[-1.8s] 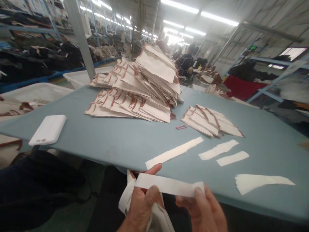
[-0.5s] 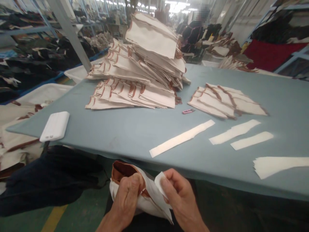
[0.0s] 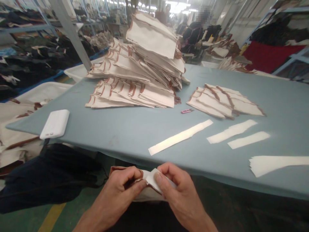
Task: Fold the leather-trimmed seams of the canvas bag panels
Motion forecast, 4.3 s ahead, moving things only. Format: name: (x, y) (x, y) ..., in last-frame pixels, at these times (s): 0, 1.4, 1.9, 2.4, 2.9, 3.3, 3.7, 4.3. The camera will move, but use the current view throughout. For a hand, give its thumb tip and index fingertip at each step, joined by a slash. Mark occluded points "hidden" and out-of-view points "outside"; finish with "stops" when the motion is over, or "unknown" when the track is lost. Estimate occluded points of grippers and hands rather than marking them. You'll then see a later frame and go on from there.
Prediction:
leather-trimmed canvas bag: (144, 190) (152, 184) (151, 182) (149, 180) (148, 188) (148, 199) (148, 200) (144, 198)
white fabric strip: (154, 179) (168, 176) (167, 178) (167, 178) (164, 199) (171, 218) (164, 218) (157, 218)
left hand: (145, 181)/(136, 192) (159, 165)/(150, 183) (158, 166)/(157, 182) (157, 176)/(161, 184) (147, 183)/(152, 195) (155, 187)/(155, 196) (152, 188)/(150, 199) (145, 190)/(138, 201)
right hand: (153, 173)/(155, 184) (164, 172)/(169, 184) (162, 171)/(167, 183) (158, 173)/(165, 185) (154, 183)/(164, 192) (154, 188)/(166, 193) (162, 183)/(158, 182) (156, 181)/(159, 191)

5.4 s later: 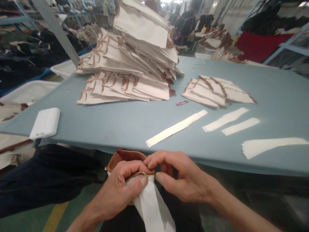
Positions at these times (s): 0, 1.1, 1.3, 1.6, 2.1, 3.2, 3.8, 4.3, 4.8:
leather-trimmed canvas bag: (142, 192) (146, 191) (145, 191) (145, 192) (150, 190) (153, 191) (152, 191) (150, 195) (147, 197)
white fabric strip: (152, 206) (153, 204) (154, 205) (155, 206) (160, 206) (165, 201) (164, 200) (160, 204) (159, 210)
left hand: (145, 178)/(144, 187) (150, 177)/(145, 185) (151, 177)/(146, 184) (152, 178)/(150, 184) (153, 179)/(152, 187) (152, 179)/(149, 192) (150, 177)/(147, 189) (153, 180)/(152, 190) (155, 188)/(148, 198)
right hand: (159, 176)/(149, 171) (158, 170)/(155, 175) (157, 171)/(154, 174) (157, 173)/(159, 177) (158, 174)/(161, 178) (160, 174)/(159, 181) (163, 171)/(163, 184) (164, 173)/(163, 182) (165, 180)/(162, 184)

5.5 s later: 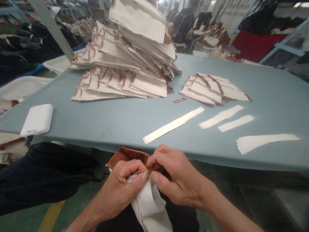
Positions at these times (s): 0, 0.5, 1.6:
leather-trimmed canvas bag: (142, 192) (146, 191) (148, 188)
white fabric strip: (152, 198) (154, 197) (156, 188)
left hand: (149, 173)/(139, 188) (145, 176)/(143, 184) (141, 177)/(157, 170)
right hand: (155, 175)/(152, 176) (155, 182)/(155, 178) (155, 172)/(155, 177)

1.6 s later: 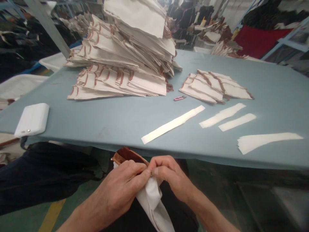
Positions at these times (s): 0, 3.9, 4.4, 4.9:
leather-trimmed canvas bag: (146, 192) (157, 193) (167, 196) (181, 200)
white fabric strip: (154, 192) (147, 190) (164, 194) (191, 200)
right hand: (153, 175)/(153, 181) (156, 186)/(162, 188) unknown

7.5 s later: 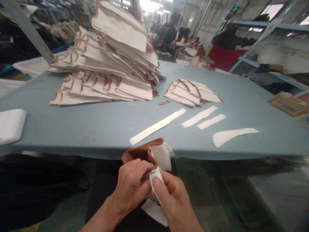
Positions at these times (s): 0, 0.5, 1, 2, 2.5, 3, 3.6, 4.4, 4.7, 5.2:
leather-trimmed canvas bag: (150, 171) (146, 170) (143, 182) (143, 185) (142, 178) (141, 172) (147, 189) (149, 183) (146, 185) (146, 185)
white fabric strip: (157, 190) (132, 207) (142, 144) (141, 149) hidden hidden (144, 152) (159, 141) (156, 141) (155, 141)
left hand: (150, 172)/(152, 179) (142, 157)/(140, 169) (140, 169)/(134, 180) (137, 169)/(133, 180) unknown
right hand: (150, 183)/(154, 202) (150, 190)/(149, 182) (142, 146)/(148, 156) (143, 151)/(146, 162) unknown

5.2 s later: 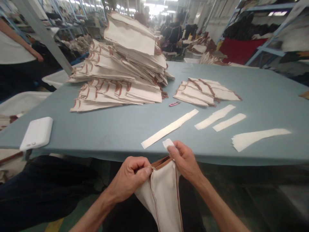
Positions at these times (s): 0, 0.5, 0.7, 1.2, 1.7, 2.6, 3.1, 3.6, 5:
leather-trimmed canvas bag: (162, 192) (173, 188) (170, 194) (162, 188) (162, 181) (160, 183) (160, 182) (158, 182) (159, 184)
white fabric strip: (168, 144) (175, 139) (180, 142) (161, 175) (163, 186) (162, 185) (163, 183) (163, 183) (157, 188)
left hand: (150, 169)/(145, 181) (148, 177)/(145, 184) (159, 177)/(154, 190) (157, 169)/(155, 181) (157, 173)/(155, 187) (157, 170)/(149, 188) (154, 169)/(148, 188) (150, 166)/(152, 188) (149, 178)/(151, 188)
right hand: (169, 146)/(171, 154) (175, 143)/(178, 151) (178, 143)/(180, 153) (162, 175)/(170, 191) (158, 180)/(163, 191) (159, 178)/(162, 189) (160, 175)/(162, 186) (159, 174)/(162, 185) (155, 169)/(158, 182)

